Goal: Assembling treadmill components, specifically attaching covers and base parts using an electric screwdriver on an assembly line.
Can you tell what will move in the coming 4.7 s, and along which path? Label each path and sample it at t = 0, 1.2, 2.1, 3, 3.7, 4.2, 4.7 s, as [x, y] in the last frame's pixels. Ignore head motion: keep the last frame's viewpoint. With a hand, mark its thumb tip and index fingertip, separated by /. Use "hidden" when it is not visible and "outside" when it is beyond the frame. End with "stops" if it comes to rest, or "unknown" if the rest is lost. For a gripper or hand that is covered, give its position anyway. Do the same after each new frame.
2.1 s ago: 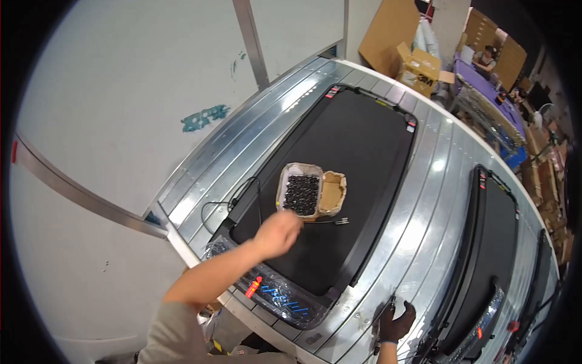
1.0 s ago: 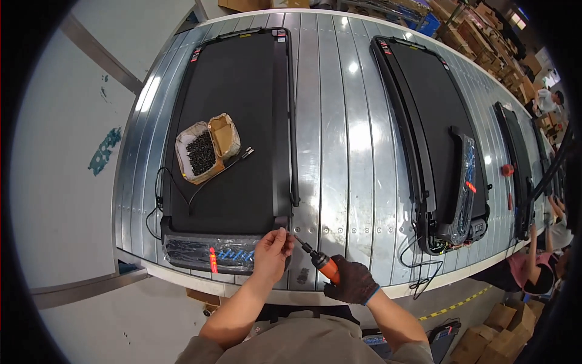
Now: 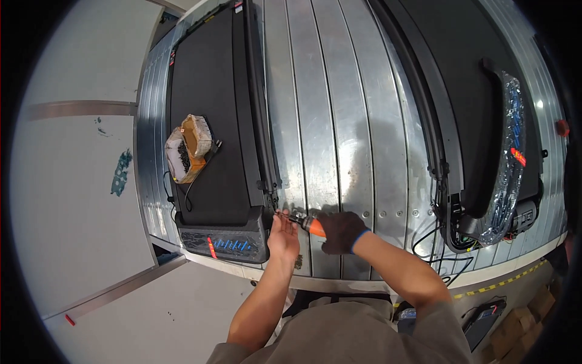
orange electric screwdriver: [317, 227] [317, 218] [469, 266] [565, 234] stops
cardboard box of black screws: [187, 150] [187, 150] [228, 114] [375, 34] stops
black plastic-wrapped motor cover: [506, 157] [506, 157] [506, 157] [506, 157] [484, 321] [470, 313] [455, 314]
left hand: [275, 216]/[280, 210] [258, 197]/[238, 180] [222, 137]/[227, 135] [319, 250]/[319, 252] [369, 336]/[338, 307] [353, 321]/[324, 301] [321, 333]/[289, 310]
right hand: [328, 244]/[326, 226] [339, 226]/[330, 213] [455, 258]/[471, 252] [441, 110]/[445, 90] [539, 256]/[528, 246] [521, 268]/[526, 236] [507, 279]/[527, 240]

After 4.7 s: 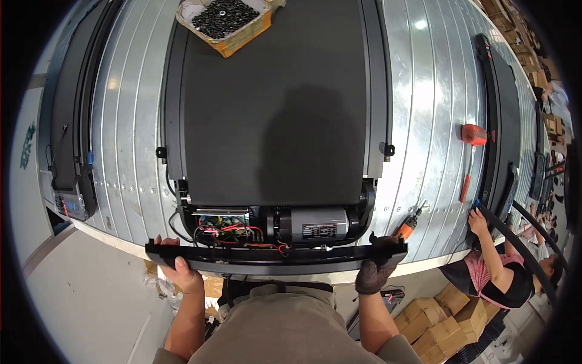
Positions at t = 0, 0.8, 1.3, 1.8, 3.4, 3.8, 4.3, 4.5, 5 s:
orange electric screwdriver: [406, 227] [406, 227] [406, 227] [406, 227] [406, 227] [386, 225] [368, 238] [363, 257] [341, 282]
black plastic-wrapped motor cover: [277, 259] [276, 252] [291, 236] [271, 205] [264, 248] [254, 254] stops
black power cord with plug: [176, 221] [176, 221] [176, 221] [176, 221] [176, 221] [176, 221] [145, 208] [187, 147] [203, 225]
left hand: [179, 259]/[159, 235] [226, 235]/[200, 223] [213, 211]/[194, 205] [200, 167]/[186, 173] [228, 189]/[205, 195] [211, 194]/[211, 197] [139, 182]/[139, 173] [237, 101]/[241, 88] [318, 102]/[328, 90]
right hand: [360, 262]/[390, 238] [266, 229]/[263, 226] [253, 211]/[240, 204] [336, 165]/[372, 150] [396, 153]/[396, 146] [376, 178]/[395, 168] [353, 208]/[357, 197] [356, 218]/[357, 207] [336, 260]/[340, 256]

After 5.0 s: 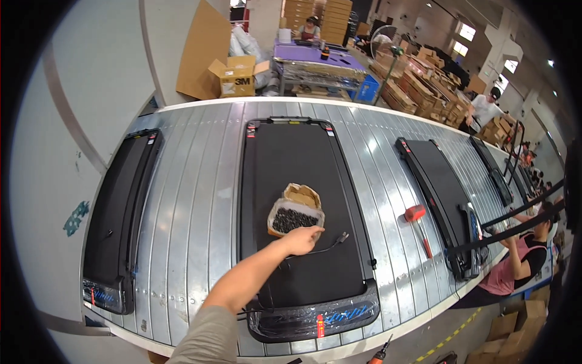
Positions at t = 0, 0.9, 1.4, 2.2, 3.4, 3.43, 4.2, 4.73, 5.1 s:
orange electric screwdriver: [377, 359] outside outside [273, 359] [249, 358] [249, 358] [239, 323] [252, 340] [237, 344]
small black screw: hidden hidden [268, 250] [234, 317] [225, 320] [225, 320] hidden hidden hidden
left hand: [313, 240]/[318, 230] [269, 224]/[272, 222] [259, 255]/[267, 250] [228, 320]/[232, 314] [219, 314]/[223, 314] [219, 315]/[223, 314] [293, 319]/[291, 321] outside outside
right hand: [364, 363]/[366, 359] outside outside outside/[278, 349] outside/[263, 355] outside/[263, 354] [221, 319]/[233, 319] outside outside

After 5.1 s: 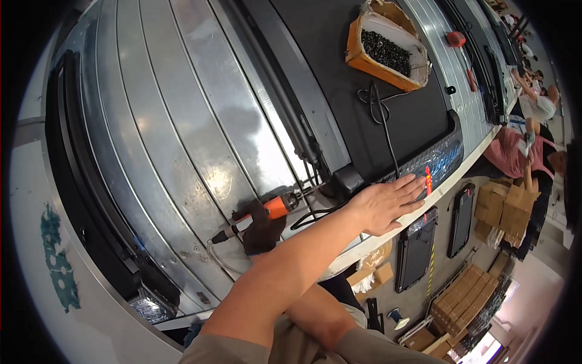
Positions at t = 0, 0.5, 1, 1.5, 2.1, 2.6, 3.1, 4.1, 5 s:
orange electric screwdriver: [272, 209] [254, 203] [298, 236] [304, 219] [260, 219] [221, 203] [211, 212] [293, 236] [287, 223]
small black screw: hidden hidden hidden hidden [225, 179] [203, 162] [190, 175] hidden hidden
left hand: [400, 225]/[425, 201] [380, 212]/[399, 191] [296, 61]/[295, 59] [263, 58]/[263, 51] [220, 172]/[223, 175] [198, 156]/[202, 156] [182, 176]/[187, 173] [231, 66]/[229, 63] [221, 98]/[226, 93]
right hand: [252, 278]/[260, 270] [230, 259]/[236, 253] [282, 238]/[291, 231] [289, 231]/[309, 213] [256, 237]/[263, 212] [215, 219]/[225, 201] [208, 229]/[216, 210] [283, 245]/[297, 233] [273, 235]/[289, 218]

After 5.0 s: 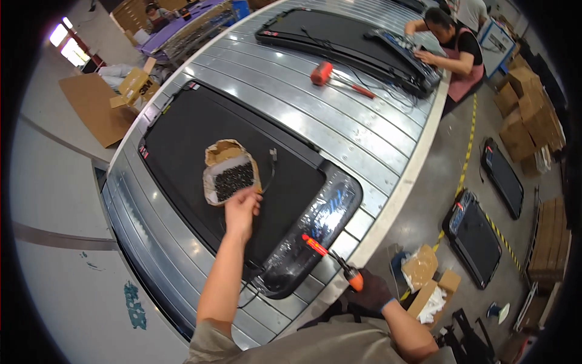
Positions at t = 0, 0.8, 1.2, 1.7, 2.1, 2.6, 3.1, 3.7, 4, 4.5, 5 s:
orange electric screwdriver: [355, 279] [314, 280] [290, 266] [290, 276] [291, 286] [304, 288] [393, 272] [397, 246] [366, 250] [359, 265] [356, 261]
small black screw: hidden [275, 262] [267, 235] [264, 248] hidden hidden hidden hidden hidden hidden hidden
left hand: [254, 199]/[257, 193] [268, 257]/[271, 258] [264, 237]/[267, 235] [262, 253]/[265, 250] [259, 260]/[252, 233] [264, 271]/[266, 239] [232, 217]/[229, 214] [234, 222]/[230, 221] [223, 250]/[229, 253] [299, 280]/[307, 281] [312, 284]/[315, 279]
right hand: [345, 294]/[356, 274] [315, 295]/[315, 274] [287, 282]/[295, 264] [288, 291]/[295, 272] [290, 302]/[296, 284] [303, 300]/[306, 284] [385, 284]/[392, 268] [391, 263]/[397, 244] [367, 269]/[365, 246] [372, 275]/[358, 257] [372, 265]/[355, 253]

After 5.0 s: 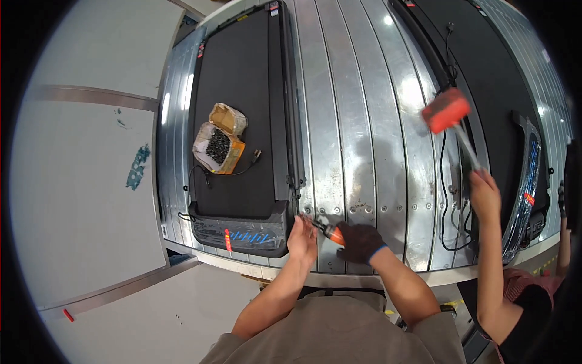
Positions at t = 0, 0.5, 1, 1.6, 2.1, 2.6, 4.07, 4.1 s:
orange electric screwdriver: [337, 237] [325, 233] [322, 240] [393, 250] [416, 281] [490, 214] [535, 209] [535, 209]
cardboard box of black screws: [219, 140] [219, 140] [219, 140] [229, 137] [230, 98] [362, 50] [390, 38] [390, 38]
black plastic-wrapped motor cover: [525, 191] [525, 191] [525, 191] [525, 191] [525, 191] [525, 191] [490, 279] [489, 280]
small black screw: [304, 217] [284, 230] hidden hidden hidden hidden hidden hidden
left hand: [296, 217]/[302, 215] [282, 242]/[285, 237] [258, 219]/[247, 206] [242, 162]/[248, 163] [230, 123]/[233, 120] [350, 67]/[355, 69] [351, 292]/[329, 278] [351, 290]/[328, 277]
right hand: [341, 252]/[343, 231] [336, 245]/[329, 233] [335, 252]/[330, 244] [390, 262]/[402, 240] [401, 281]/[418, 273] [474, 215]/[489, 214] [503, 257]/[511, 237] [503, 256]/[511, 236]

